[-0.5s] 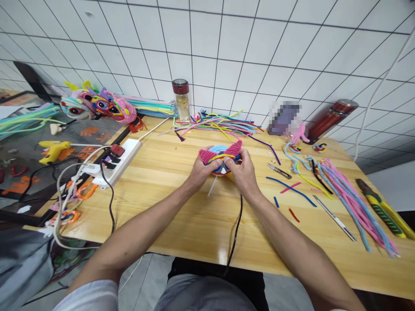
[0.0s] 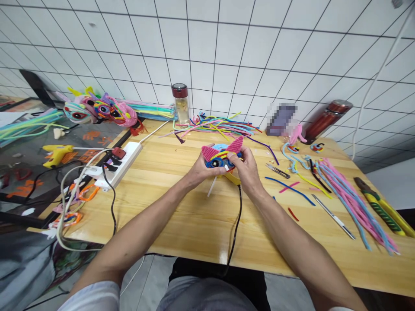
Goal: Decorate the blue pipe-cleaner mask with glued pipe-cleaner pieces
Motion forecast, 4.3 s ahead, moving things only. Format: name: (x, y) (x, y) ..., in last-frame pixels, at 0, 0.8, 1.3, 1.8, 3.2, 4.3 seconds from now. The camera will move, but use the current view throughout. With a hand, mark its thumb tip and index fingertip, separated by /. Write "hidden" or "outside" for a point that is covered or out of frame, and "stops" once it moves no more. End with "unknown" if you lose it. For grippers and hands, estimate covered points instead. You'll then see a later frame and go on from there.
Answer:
blue pipe-cleaner mask with pink ears: (222, 157) (226, 159) (228, 143) (231, 141) (215, 163) (220, 169)
yellow hot glue gun: (232, 178) (232, 178) (232, 178) (232, 178) (231, 183) (231, 186)
left hand: (226, 170)/(218, 144) (230, 176)/(226, 151) (232, 154)/(227, 137) (234, 151)/(232, 138) (223, 177)/(218, 158) (224, 183)/(216, 161)
right hand: (228, 152)/(232, 149) (248, 170)/(252, 160) (261, 169)/(264, 160) (259, 171)/(260, 161) (240, 183)/(239, 178) (233, 165)/(233, 167)

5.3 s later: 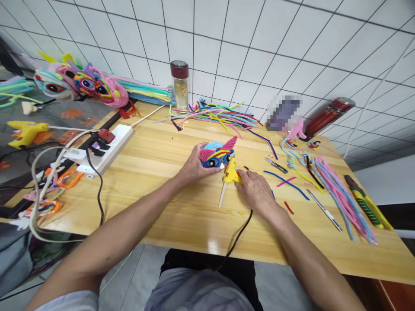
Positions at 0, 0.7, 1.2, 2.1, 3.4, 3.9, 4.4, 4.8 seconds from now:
blue pipe-cleaner mask with pink ears: (217, 155) (216, 154) (216, 155) (217, 155) (202, 140) (213, 148) (218, 152) (222, 158)
yellow hot glue gun: (231, 175) (244, 175) (244, 173) (242, 172) (216, 178) (215, 184) stops
tiny red pipe-cleaner piece: (246, 168) (246, 168) (246, 168) (246, 168) (246, 168) (246, 166) (248, 162) (231, 160)
left hand: (220, 170)/(209, 144) (218, 170)/(210, 141) (219, 171)/(212, 141) (219, 172)/(212, 142) (213, 153)/(201, 133) (220, 164)/(206, 133) (222, 169)/(212, 138) (224, 176)/(218, 142)
right hand: (239, 183)/(237, 173) (238, 185)/(239, 185) (239, 183)/(240, 182) (239, 183)/(238, 182) (223, 188)/(222, 175) (249, 168)/(248, 167) (252, 163)/(250, 165) (231, 158)/(230, 161)

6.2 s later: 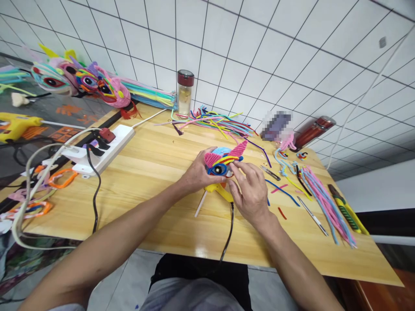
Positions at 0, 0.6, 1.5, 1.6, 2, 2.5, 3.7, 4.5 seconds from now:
blue pipe-cleaner mask with pink ears: (223, 162) (223, 162) (224, 162) (224, 162) (223, 162) (224, 163) (225, 163) (209, 148)
left hand: (226, 180)/(219, 148) (224, 179)/(219, 148) (225, 180)/(219, 149) (225, 180)/(219, 149) (225, 180)/(219, 149) (225, 180)/(219, 149) (226, 181)/(219, 149) (218, 164)/(208, 137)
right hand: (231, 180)/(229, 163) (225, 181)/(225, 164) (224, 184)/(226, 165) (224, 185)/(226, 166) (223, 185)/(225, 166) (222, 184)/(225, 163) (222, 186)/(230, 163) (246, 177)/(248, 160)

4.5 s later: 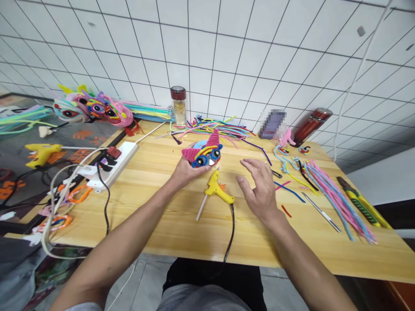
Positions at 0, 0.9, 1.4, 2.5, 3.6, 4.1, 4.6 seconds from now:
blue pipe-cleaner mask with pink ears: (204, 154) (241, 167) (243, 171) (240, 173) hidden (197, 141) (199, 141)
left hand: (213, 168)/(202, 143) (247, 188)/(233, 149) (253, 187)/(234, 154) (245, 181)/(235, 157) unknown
right hand: (239, 177)/(238, 161) (262, 175)/(259, 153) (254, 174)/(254, 159) (246, 175)/(248, 157) (250, 189)/(259, 168) (249, 187)/(255, 169) (248, 184)/(252, 169)

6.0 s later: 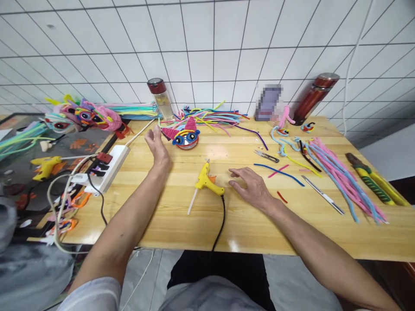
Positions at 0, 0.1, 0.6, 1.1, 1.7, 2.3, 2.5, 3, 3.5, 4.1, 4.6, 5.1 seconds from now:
blue pipe-cleaner mask with pink ears: (184, 136) (184, 136) (183, 137) (183, 135) (165, 106) (177, 122) (199, 140) (224, 159) (224, 165) stops
yellow hot glue gun: (207, 180) (207, 180) (216, 172) (226, 160) (208, 154) (182, 148) (174, 146) stops
right hand: (230, 181)/(227, 171) (223, 187)/(221, 176) (229, 182)/(223, 173) (235, 169)/(234, 165) (215, 164)/(214, 160) (176, 155)/(177, 152) (212, 167)/(210, 169) (234, 166)/(237, 154) (234, 158)/(235, 156) (230, 158)/(231, 157) stops

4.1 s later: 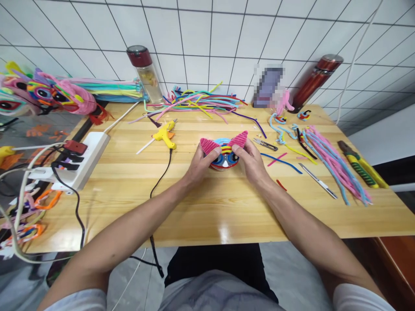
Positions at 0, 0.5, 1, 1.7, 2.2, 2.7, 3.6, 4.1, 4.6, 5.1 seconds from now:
blue pipe-cleaner mask with pink ears: (224, 153) (224, 153) (224, 151) (224, 151) (217, 144) (218, 146) (219, 148) (222, 152) (225, 156) (224, 157)
right hand: (232, 146)/(232, 144) (229, 147)/(230, 144) (228, 145)/(230, 142) (241, 149)/(234, 142) (235, 153)/(236, 140) (231, 155)/(233, 142) (231, 158)/(233, 144) (239, 149)/(235, 142) (231, 150)/(233, 142) (227, 155)/(229, 142)

